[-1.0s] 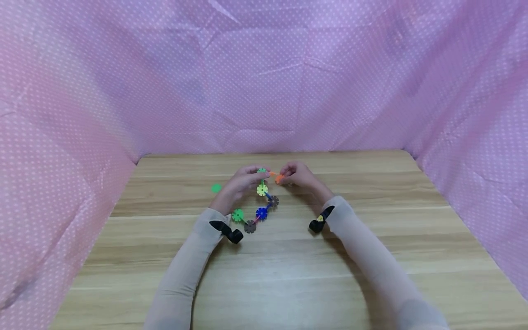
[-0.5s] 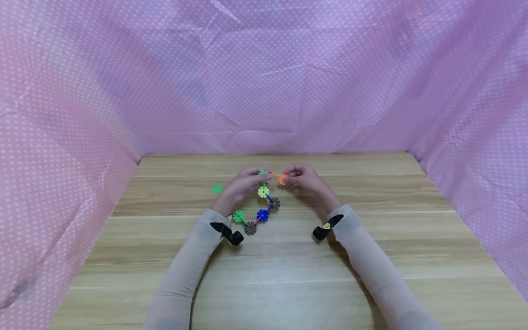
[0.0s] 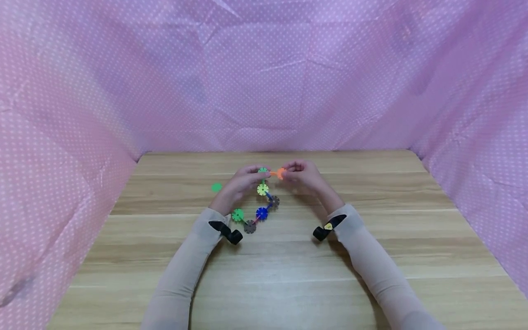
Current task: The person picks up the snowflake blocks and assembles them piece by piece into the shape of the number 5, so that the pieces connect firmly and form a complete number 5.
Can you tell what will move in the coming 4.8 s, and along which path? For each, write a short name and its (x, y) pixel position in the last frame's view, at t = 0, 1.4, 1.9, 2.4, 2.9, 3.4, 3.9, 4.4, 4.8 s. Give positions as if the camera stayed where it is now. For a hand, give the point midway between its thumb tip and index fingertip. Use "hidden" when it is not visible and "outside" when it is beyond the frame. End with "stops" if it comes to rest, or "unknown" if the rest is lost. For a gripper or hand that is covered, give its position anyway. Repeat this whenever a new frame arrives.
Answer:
orange snowflake block: (281, 173) (279, 173) (277, 175) (271, 173) (264, 169) stops
yellow snowflake block: hidden hidden hidden hidden (260, 177) (258, 177) (262, 178) (273, 178) (274, 175)
left hand: (268, 173) (269, 173) (270, 174) (264, 173) (258, 170) stops
right hand: (281, 172) (280, 170) (277, 173) (279, 170) (270, 177) (257, 178) (262, 180) (273, 178) (273, 175)

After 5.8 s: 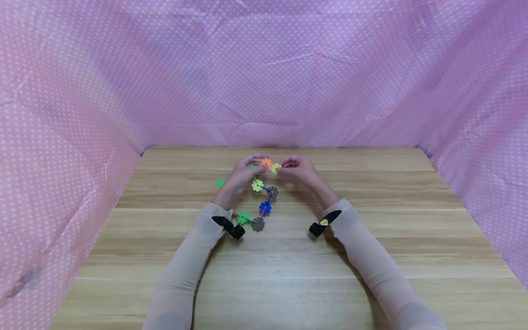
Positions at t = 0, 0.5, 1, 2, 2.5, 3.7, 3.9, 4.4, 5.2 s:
orange snowflake block: (266, 163) (267, 163) (268, 165) (253, 163) stops
yellow snowflake block: (276, 168) (275, 167) (276, 168) (261, 166) (260, 165) (262, 163) stops
blue snowflake block: hidden hidden hidden (257, 169) (257, 169) (273, 174) (277, 173) (278, 167) (274, 166)
left hand: (265, 162) (266, 163) (268, 165) (253, 165) (253, 165) (255, 163) stops
right hand: (276, 169) (276, 167) (275, 168) (273, 171) (264, 171) (272, 173) (276, 172) (278, 167) (274, 164)

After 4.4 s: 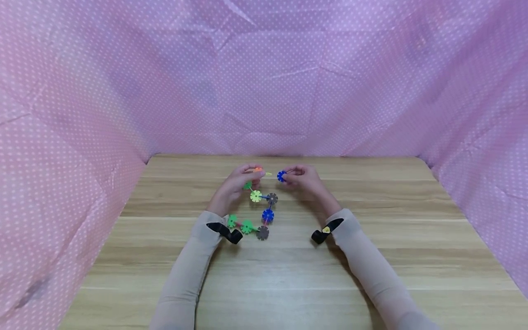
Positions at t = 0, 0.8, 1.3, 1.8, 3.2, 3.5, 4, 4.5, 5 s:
multicolored snowflake block chain: (256, 196) (256, 197) (258, 197) (258, 196) (259, 202) (259, 204) (248, 205) stops
orange snowflake block: (258, 171) (259, 171) (260, 171) (261, 171) (259, 180) (257, 184) (240, 186) (232, 188) (235, 186)
blue snowflake block: (282, 176) (279, 175) (277, 175) (277, 175) (274, 177) (274, 178) (255, 175) (245, 177) (248, 176)
left hand: (261, 172) (263, 172) (263, 172) (264, 171) (269, 177) (267, 178) (247, 177) (237, 180) (240, 179)
right hand: (282, 176) (279, 173) (277, 174) (277, 174) (275, 174) (280, 170) (271, 181) (250, 186) (253, 190)

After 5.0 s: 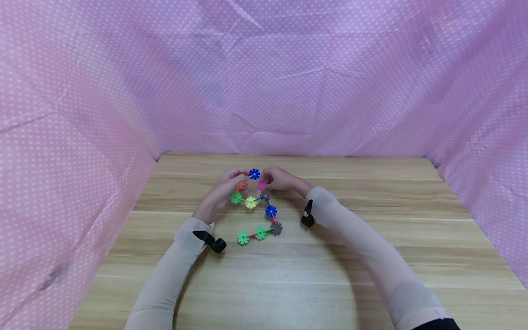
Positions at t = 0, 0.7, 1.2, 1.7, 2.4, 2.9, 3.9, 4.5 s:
multicolored snowflake block chain: (251, 203) (264, 199) (273, 195) (276, 196) stops
orange snowflake block: (243, 184) (257, 182) (265, 178) (269, 179) stops
blue snowflake block: (255, 174) (270, 172) (278, 167) (279, 168) (278, 170) stops
pink snowflake block: (262, 185) (280, 184) (288, 170) stops
left hand: (247, 177) (264, 173) (273, 168) (276, 168) stops
right hand: (259, 188) (279, 183) (288, 172) (288, 169) stops

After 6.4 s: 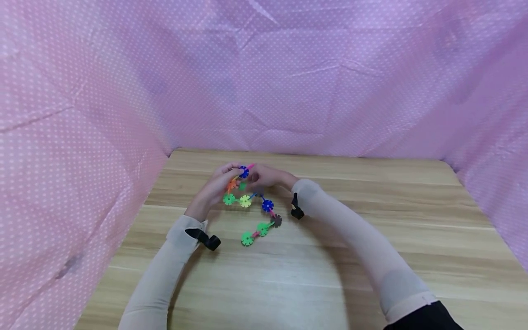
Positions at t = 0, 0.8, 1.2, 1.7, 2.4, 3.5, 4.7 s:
multicolored snowflake block chain: (245, 201) (256, 199) (271, 197) (284, 195) (284, 197) (288, 197) (290, 197)
orange snowflake block: (234, 183) (246, 180) (262, 178) (277, 176) (277, 178) (280, 179) (283, 178)
blue snowflake block: (244, 172) (256, 170) (274, 169) (288, 168) (289, 170) (291, 169) (295, 170)
pink snowflake block: (251, 167) (263, 165) (280, 163) (293, 162) (296, 165) (297, 165) (303, 166)
green snowflake block: (243, 186) (267, 183) (291, 173) (306, 158) (304, 160) (304, 160) (313, 164)
left hand: (240, 170) (257, 164) (276, 163) (290, 163) (292, 164) (295, 164) (293, 159)
right hand: (245, 190) (265, 185) (288, 170) (305, 155) (304, 157) (304, 157) (296, 169)

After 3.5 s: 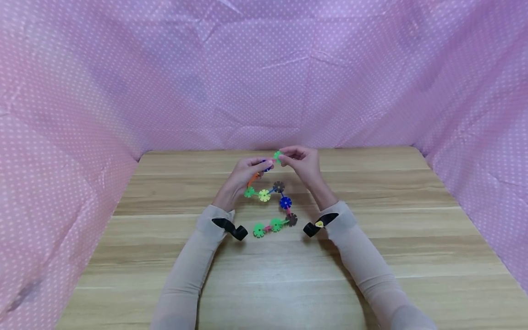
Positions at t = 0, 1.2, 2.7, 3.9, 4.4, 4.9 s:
multicolored snowflake block chain: (265, 195) (267, 196) (283, 188) (284, 183) (287, 185) (290, 184)
orange snowflake block: (256, 177) (258, 176) (281, 164) (301, 175) (307, 178) (312, 182)
yellow snowflake block: hidden (264, 171) (290, 162) (307, 180) (311, 184) (315, 190)
blue snowflake block: (266, 167) (270, 167) (298, 161) (309, 185) (313, 190) (316, 197)
pink snowflake block: (272, 162) (279, 163) (306, 159) (314, 189) (315, 197) (319, 204)
green snowflake block: (278, 157) (287, 161) (314, 158) (320, 193) (318, 203) (319, 212)
left hand: (270, 161) (268, 155) (260, 213) (254, 182) stops
right hand: (279, 153) (271, 167) (296, 160) (311, 183) (314, 190) (318, 198)

